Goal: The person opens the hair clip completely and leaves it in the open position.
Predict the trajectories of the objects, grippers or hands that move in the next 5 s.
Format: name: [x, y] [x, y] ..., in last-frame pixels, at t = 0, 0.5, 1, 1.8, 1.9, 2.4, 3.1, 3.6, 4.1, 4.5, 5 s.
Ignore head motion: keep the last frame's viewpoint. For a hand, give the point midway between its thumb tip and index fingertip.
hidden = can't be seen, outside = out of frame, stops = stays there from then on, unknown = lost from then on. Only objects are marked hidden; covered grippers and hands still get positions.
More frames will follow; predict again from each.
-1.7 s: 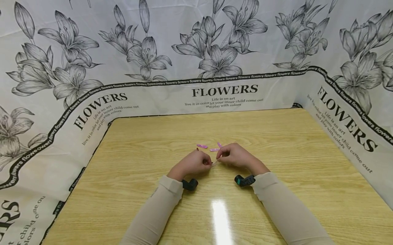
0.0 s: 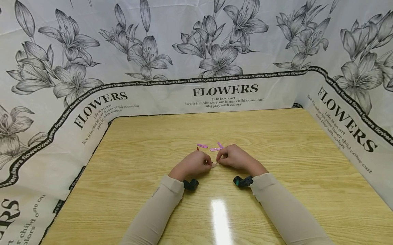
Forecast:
left hand: [217, 166] [216, 166] [216, 166] [217, 159] [217, 157] [216, 152] stops
right hand: [224, 161] [224, 161] [224, 161] [225, 154] [225, 153] [227, 150] stops

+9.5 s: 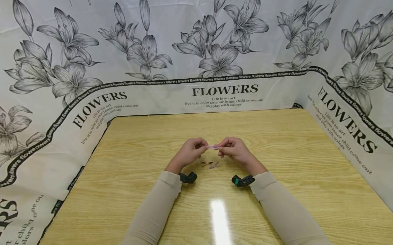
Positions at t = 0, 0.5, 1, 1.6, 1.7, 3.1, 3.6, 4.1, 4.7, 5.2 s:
light pink hair clip: [213, 147] [213, 147] [214, 147] [212, 148] [212, 148] [212, 155] [212, 156] stops
left hand: [215, 147] [215, 147] [215, 147] [214, 148] [214, 148] [213, 155] stops
right hand: [224, 148] [225, 148] [226, 147] [223, 148] [223, 148] [222, 153] [222, 154] stops

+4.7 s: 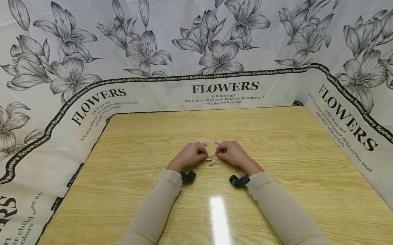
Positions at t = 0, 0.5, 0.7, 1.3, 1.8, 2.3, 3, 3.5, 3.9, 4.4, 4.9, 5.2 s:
left hand: [214, 156] [214, 156] [214, 156] [213, 154] [211, 150] [206, 147] [203, 146] stops
right hand: [222, 154] [222, 155] [222, 155] [222, 154] [220, 153] [218, 150] [214, 150] [211, 152] [209, 154] stops

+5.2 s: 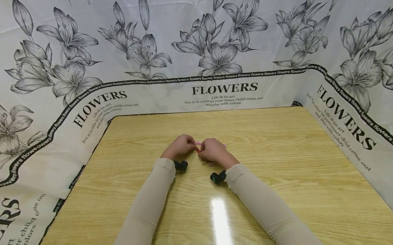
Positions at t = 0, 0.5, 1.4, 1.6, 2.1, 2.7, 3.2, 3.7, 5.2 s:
red hair clip: [198, 150] [198, 150] [200, 147] [200, 146] [203, 145] [207, 145] stops
right hand: [207, 154] [209, 154] [210, 147] [210, 148] [213, 146] [217, 146] stops

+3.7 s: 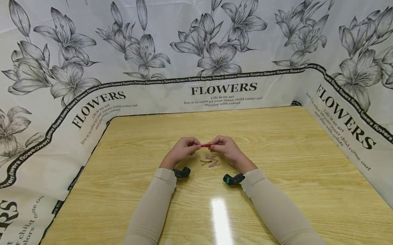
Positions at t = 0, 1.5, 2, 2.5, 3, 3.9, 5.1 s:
red hair clip: [206, 146] [206, 146] [205, 146] [205, 146] [204, 146] [203, 148] [203, 153]

